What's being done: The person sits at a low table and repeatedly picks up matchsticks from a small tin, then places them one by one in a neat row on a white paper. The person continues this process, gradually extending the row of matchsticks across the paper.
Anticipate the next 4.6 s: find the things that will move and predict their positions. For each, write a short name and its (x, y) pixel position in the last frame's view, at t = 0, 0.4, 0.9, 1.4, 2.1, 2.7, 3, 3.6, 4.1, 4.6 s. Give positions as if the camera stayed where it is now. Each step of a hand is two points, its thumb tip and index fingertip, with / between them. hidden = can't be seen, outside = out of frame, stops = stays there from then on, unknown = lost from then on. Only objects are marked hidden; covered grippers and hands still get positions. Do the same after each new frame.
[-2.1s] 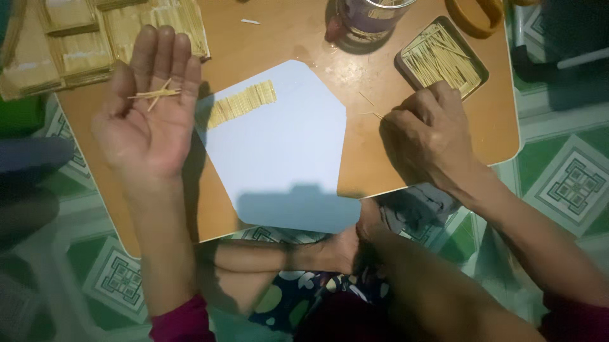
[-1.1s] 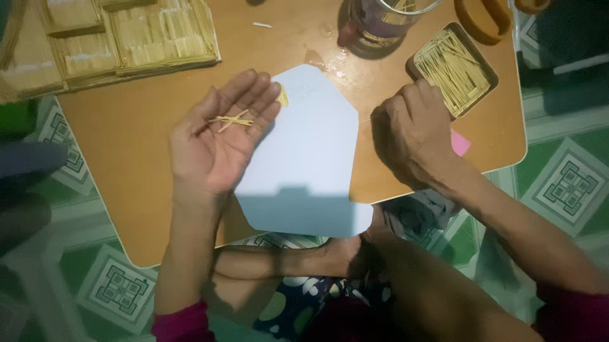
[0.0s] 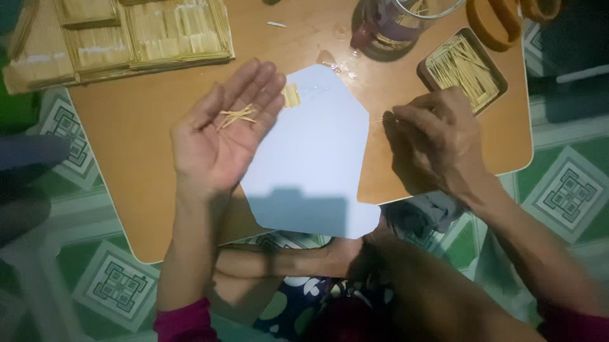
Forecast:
small bunch of matchsticks: (238, 115) (237, 114) (254, 121) (266, 125) (353, 132) (200, 88) (200, 97) (205, 94) (212, 102) (214, 102)
thin wooden matchstick: (387, 118) (387, 118) (387, 118) hidden hidden hidden hidden (383, 108) (302, 92) (301, 78)
left hand: (218, 88)/(257, 67) (219, 87)/(253, 67) (241, 91)/(277, 79) (256, 97)/(291, 85) (354, 100)/(387, 93) (173, 59)/(209, 38) (176, 71)/(211, 46) (178, 67)/(217, 44) (193, 76)/(231, 53) (197, 72)/(234, 53)
right hand: (388, 114)/(395, 107) (392, 114)/(394, 126) (395, 105)/(401, 130) (392, 108)/(406, 114) (378, 130)/(371, 113) (423, 124)/(412, 116) (410, 128)/(409, 128) (385, 109)/(389, 116) (311, 91)/(316, 98) (322, 81)/(310, 82)

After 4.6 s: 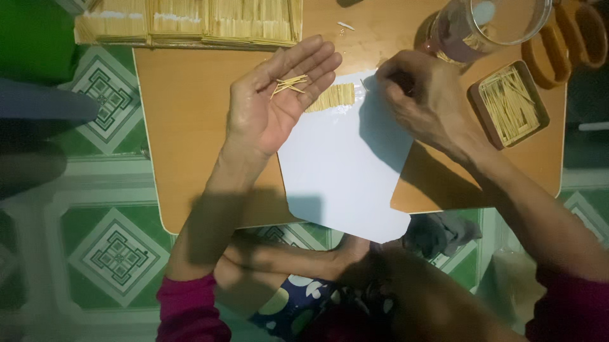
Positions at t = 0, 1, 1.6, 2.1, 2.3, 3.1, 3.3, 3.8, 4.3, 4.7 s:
small bunch of matchsticks: (289, 85) (308, 102) (309, 97) (299, 88) stops
thin wooden matchstick: hidden hidden (363, 77) (366, 88) (366, 88) (366, 88) (366, 88) (363, 91) (361, 93) (358, 93)
left hand: (284, 53)/(319, 42) (309, 77)/(340, 64) (305, 69)/(341, 60) (294, 62)/(327, 46) stops
right hand: (393, 83)/(378, 83) (328, 86)/(333, 97) (372, 77)/(373, 81) (403, 86)/(395, 84) (402, 92)/(394, 81) (390, 91)/(390, 84) (394, 91)/(391, 86) (397, 88)/(389, 87) (381, 87)/(384, 88) (379, 98)/(376, 87)

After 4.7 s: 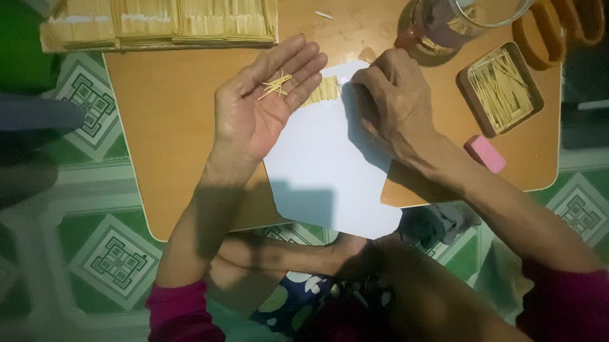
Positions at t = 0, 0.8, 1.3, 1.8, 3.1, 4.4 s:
small bunch of matchsticks: (275, 85) (276, 85) (277, 85) (277, 85) (277, 85) (295, 105)
left hand: (269, 60)/(301, 42) (267, 57)/(301, 42) (270, 60)/(302, 43) (269, 58)/(302, 42) (270, 60)/(302, 43) (293, 74)/(327, 66)
right hand: (362, 91)/(357, 80) (357, 88)/(361, 86) (368, 85)/(365, 79) (358, 79)/(364, 81) (364, 96)/(359, 94) (328, 80)/(320, 86)

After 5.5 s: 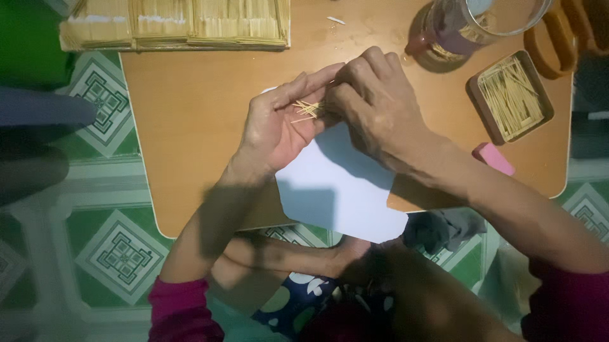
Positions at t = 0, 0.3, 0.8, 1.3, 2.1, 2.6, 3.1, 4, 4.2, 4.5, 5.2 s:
small bunch of matchsticks: (307, 109) (302, 102) (287, 94) (286, 94) (287, 94) (284, 91) stops
thin wooden matchstick: hidden (373, 81) (359, 107) (350, 94) stops
left hand: (306, 76)/(342, 68) (298, 73)/(338, 60) (281, 70)/(317, 46) (277, 63)/(315, 45) (278, 67)/(315, 47) (276, 61)/(313, 42) (276, 59)/(313, 43) (274, 60)/(308, 42) (273, 64)/(307, 40) stops
right hand: (339, 89)/(338, 99) (380, 73)/(385, 81) (369, 106)/(378, 99) (367, 99)/(374, 94) (367, 99)/(373, 91) (382, 72)/(384, 74) (366, 74)/(376, 70) (372, 84)/(380, 81) (366, 81)/(373, 86) (368, 91)/(378, 86) (375, 96)/(379, 92)

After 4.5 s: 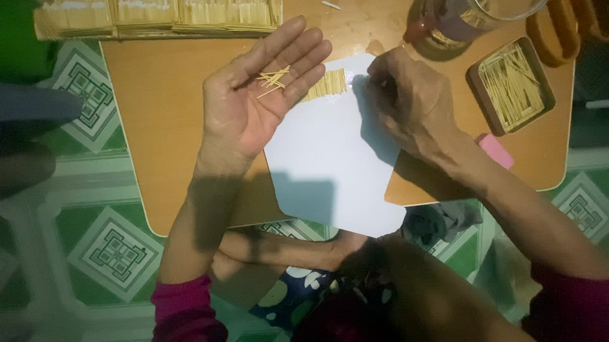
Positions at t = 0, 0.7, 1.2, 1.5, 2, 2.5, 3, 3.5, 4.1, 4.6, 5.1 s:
small bunch of matchsticks: (274, 80) (275, 80) (274, 80) (272, 79) (271, 79) (288, 93) (298, 96) (278, 83) (270, 78) stops
left hand: (265, 57)/(302, 26) (266, 54)/(303, 27) (265, 48)/(302, 27) (262, 56)/(300, 25) (261, 55)/(300, 24) (279, 55)/(326, 45) (293, 63)/(332, 49) (267, 48)/(308, 26) (261, 55)/(297, 23) stops
right hand: (365, 81)/(376, 76) (373, 86)/(377, 82) (376, 75)/(375, 67) (377, 114)/(369, 80) (383, 97)/(367, 86) (315, 81)/(299, 76) (350, 74)/(335, 77) (396, 47)/(390, 64) (387, 78)/(385, 79) (384, 77)/(373, 76) (377, 79)/(373, 76)

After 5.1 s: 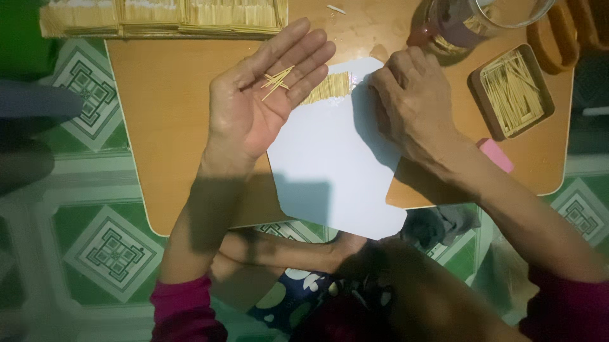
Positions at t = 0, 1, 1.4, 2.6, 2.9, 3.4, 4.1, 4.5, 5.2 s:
small bunch of matchsticks: (277, 81) (279, 81) (278, 82) (279, 82) (291, 90) (302, 100) (298, 96) (277, 81) (278, 78)
thin wooden matchstick: hidden hidden hidden hidden hidden hidden (351, 57) (353, 80) (353, 81)
left hand: (270, 60)/(306, 27) (272, 58)/(308, 28) (270, 57)/(307, 29) (270, 59)/(307, 29) (282, 55)/(324, 41) (297, 60)/(348, 50) (295, 73)/(335, 49) (268, 58)/(304, 25) (268, 56)/(304, 25)
right hand: (380, 83)/(376, 80) (377, 75)/(382, 78) (380, 73)/(380, 71) (371, 78)/(376, 78) (388, 78)/(377, 74) (322, 79)/(319, 86) (374, 61)/(352, 58) (390, 92)/(390, 82) (389, 80)/(380, 81)

